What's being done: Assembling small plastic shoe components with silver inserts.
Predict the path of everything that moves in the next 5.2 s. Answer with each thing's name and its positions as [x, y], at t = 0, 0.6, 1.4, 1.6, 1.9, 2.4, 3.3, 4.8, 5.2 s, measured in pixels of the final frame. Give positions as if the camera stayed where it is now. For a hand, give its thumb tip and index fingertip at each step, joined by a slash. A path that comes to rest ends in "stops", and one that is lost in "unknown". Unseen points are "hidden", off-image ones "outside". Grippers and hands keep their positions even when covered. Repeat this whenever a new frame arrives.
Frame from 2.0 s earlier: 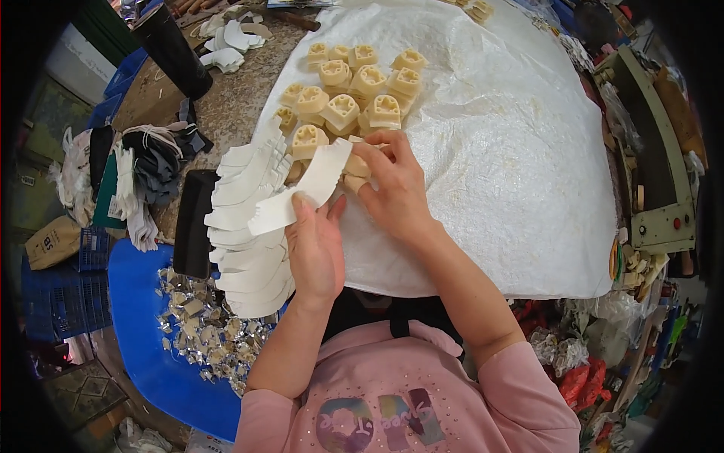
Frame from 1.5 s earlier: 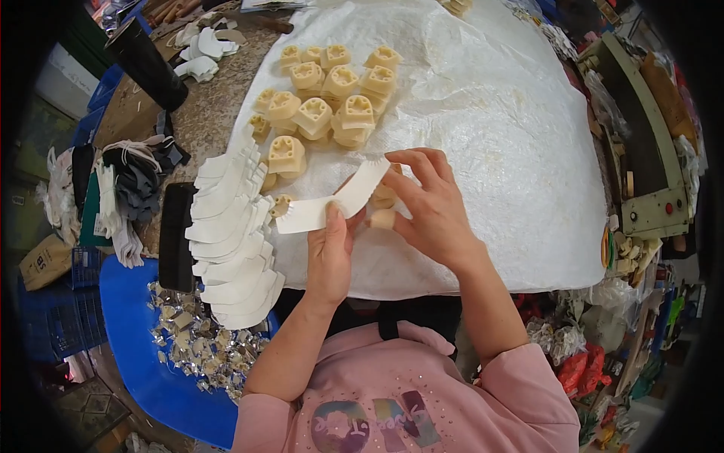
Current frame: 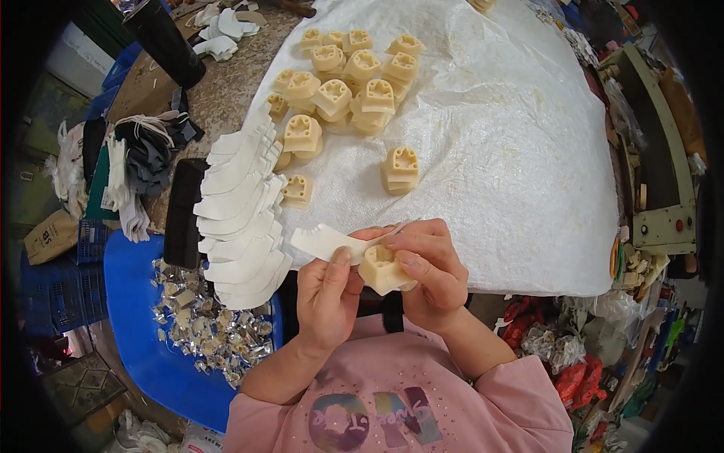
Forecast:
cream plastic shoe heel: [385, 270] [377, 265] [367, 248] [376, 250] [373, 268] [346, 245] [381, 264] stops
white-backed silver wrap strip: [345, 245] [335, 258] [357, 253] [364, 260] [367, 272] [357, 279] [387, 271] [369, 267] [366, 264]
left hand: [338, 249]/[374, 230] [344, 264]/[368, 236] [351, 263]/[355, 243] [353, 262]/[355, 239] [374, 269]/[361, 267] [341, 258]/[340, 256] [376, 282]/[376, 278] [382, 265]/[372, 258] [379, 290]/[377, 278]
right hand: [388, 264]/[396, 258] [382, 263]/[384, 251] [387, 267]/[378, 255] [395, 265]/[382, 251] [397, 282]/[380, 271] [380, 272]/[377, 253] [404, 264]/[380, 254] [382, 261]/[389, 255] [387, 278]/[378, 233]

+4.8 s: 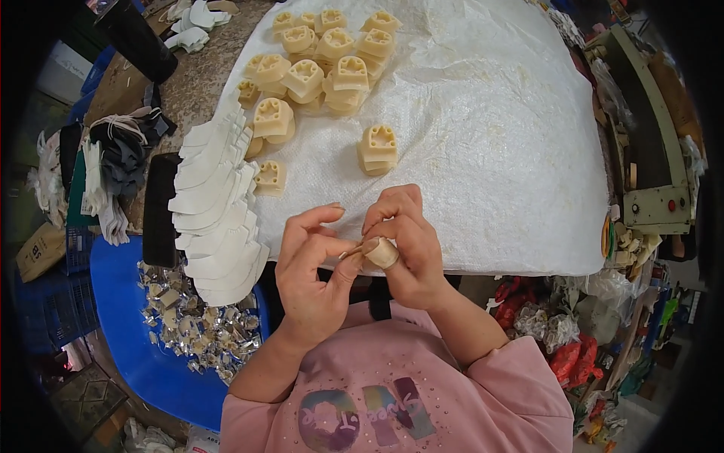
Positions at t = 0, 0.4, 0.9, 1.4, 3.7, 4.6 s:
cream plastic shoe heel: [360, 249] [362, 247] [346, 253] [352, 265] [346, 249] hidden
white-backed silver wrap strip: [350, 254] [346, 250] [334, 237] [339, 254] [349, 227] hidden
left hand: [363, 251]/[352, 244] [361, 277]/[358, 264] [334, 255]/[335, 206] [340, 268]/[343, 212] [367, 245]/[328, 236] [174, 316]/[146, 314]
right hand: [363, 246]/[370, 239] [369, 264]/[357, 216] [346, 267]/[345, 231] [345, 254]/[329, 245] [361, 230]/[342, 219] [270, 236]/[247, 220]

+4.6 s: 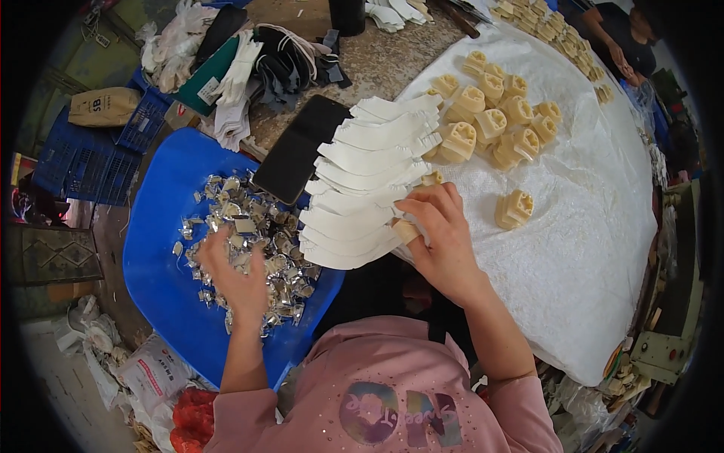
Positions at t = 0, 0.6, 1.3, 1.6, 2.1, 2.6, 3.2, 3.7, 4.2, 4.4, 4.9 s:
cream plastic shoe heel: [520, 205] [520, 205] [520, 205] [520, 205] [531, 213] [538, 220] [522, 245] [513, 278] [498, 278] [498, 270] [493, 261]
white-backed silver wrap strip: hidden [312, 223] [478, 264] [466, 266] [485, 204] [504, 225] [451, 206] [466, 245] [457, 253] [460, 254] [468, 264]
left hand: [241, 249]/[215, 231] [320, 238]/[305, 213] [369, 255]/[369, 225] [447, 259]/[460, 246] [478, 206]/[491, 198] [504, 232]/[517, 211] [446, 207]/[461, 196] [459, 253]/[479, 240] [458, 262]/[478, 245] [467, 261]/[475, 242] [462, 262]/[468, 249]
right hand: [404, 232]/[398, 208] [327, 245]/[321, 227] [481, 248]/[496, 241] [477, 268]/[486, 244] [500, 224]/[502, 204] [536, 220]/[538, 207] [514, 258]/[524, 238] [498, 277]/[521, 273] [488, 278]/[509, 270] [485, 275]/[503, 266] [480, 287]/[486, 274]

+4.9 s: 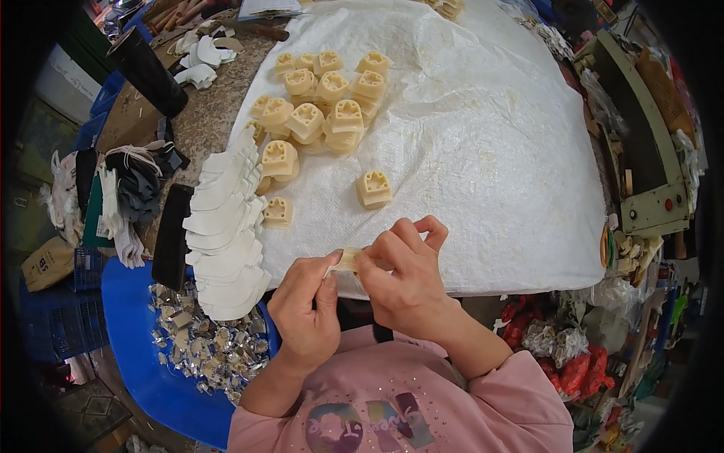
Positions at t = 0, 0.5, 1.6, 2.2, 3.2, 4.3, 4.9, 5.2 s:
cream plastic shoe heel: [348, 259] [359, 272] [349, 296] [363, 281] [350, 278] [344, 290] [344, 296] [359, 315]
white-backed silver wrap strip: [338, 268] [351, 280] [370, 264] [376, 277] [340, 279] [324, 287] [332, 279] [333, 284]
left hand: [329, 271]/[332, 255] [348, 280]/[344, 261] [349, 303]/[346, 303] [352, 297]/[356, 292] [350, 283]/[344, 277] [351, 301]/[343, 303] [337, 295]/[335, 237] [329, 297]/[337, 243]
right hand: [371, 280]/[362, 269] [374, 280]/[363, 271] [392, 268]/[377, 256] [383, 281]/[363, 272] [355, 257]/[343, 235] [355, 291]/[338, 252] [347, 299]/[337, 264] [344, 282]/[335, 287]

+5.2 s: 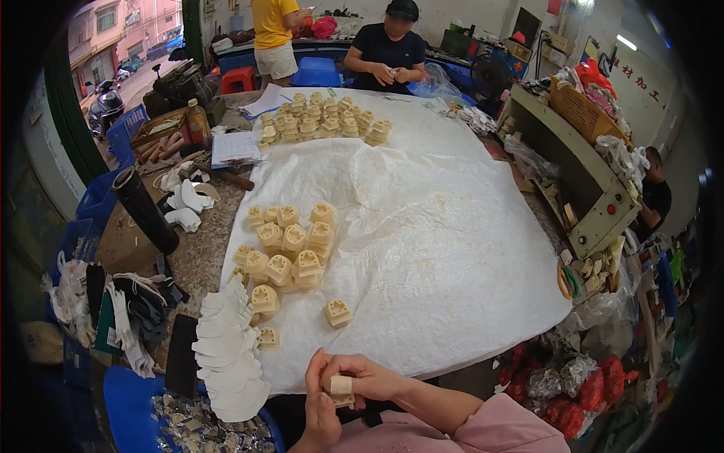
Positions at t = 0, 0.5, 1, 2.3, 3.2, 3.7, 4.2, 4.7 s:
cream plastic shoe heel: [340, 398] [326, 391] [323, 386] [313, 378] [330, 383] [329, 385] [328, 366] [319, 369]
white-backed silver wrap strip: [319, 382] [321, 387] [316, 378] [310, 373] [322, 392] [317, 379] [331, 349] [319, 353]
left hand: [318, 391]/[317, 354] [310, 385]/[313, 365] [305, 384]/[306, 355] [340, 402]/[300, 357] [330, 386]/[319, 367] [343, 392]/[320, 376] [340, 368]/[314, 359] [333, 371]/[305, 365]
right hand: [328, 380]/[322, 385] [330, 392]/[309, 378] [328, 387]/[310, 371] [322, 378]/[316, 358] [330, 362]/[329, 371] [337, 365]/[329, 368] [341, 345]/[326, 347] [331, 352]/[317, 346]

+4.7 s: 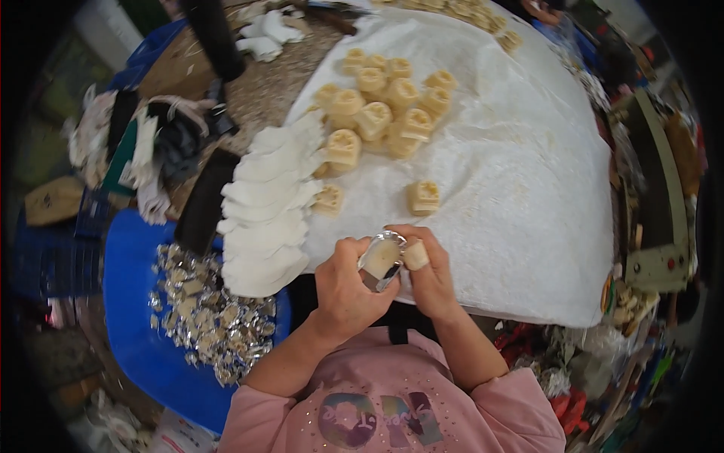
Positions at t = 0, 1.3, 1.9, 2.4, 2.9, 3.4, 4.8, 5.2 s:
cream plastic shoe heel: [425, 195] [425, 195] [425, 195] [425, 195] [413, 199] hidden [415, 272] [411, 272]
white-backed silver wrap strip: hidden [230, 275] [383, 249] [384, 262] [349, 229] [392, 201] [373, 246] [368, 257]
left hand: [393, 266]/[368, 248] [246, 282]/[215, 256] [227, 283]/[232, 269] [367, 264]/[375, 244] [340, 227]/[361, 221] [392, 200]/[407, 182] [372, 252]/[402, 235] [375, 264]/[398, 242]
right hand: [405, 243]/[389, 229] [249, 278]/[234, 267] [399, 222]/[398, 210] [402, 259]/[398, 235] [402, 217]/[413, 185] [416, 222]/[410, 199] [420, 267]/[432, 259] [421, 266]/[432, 257]

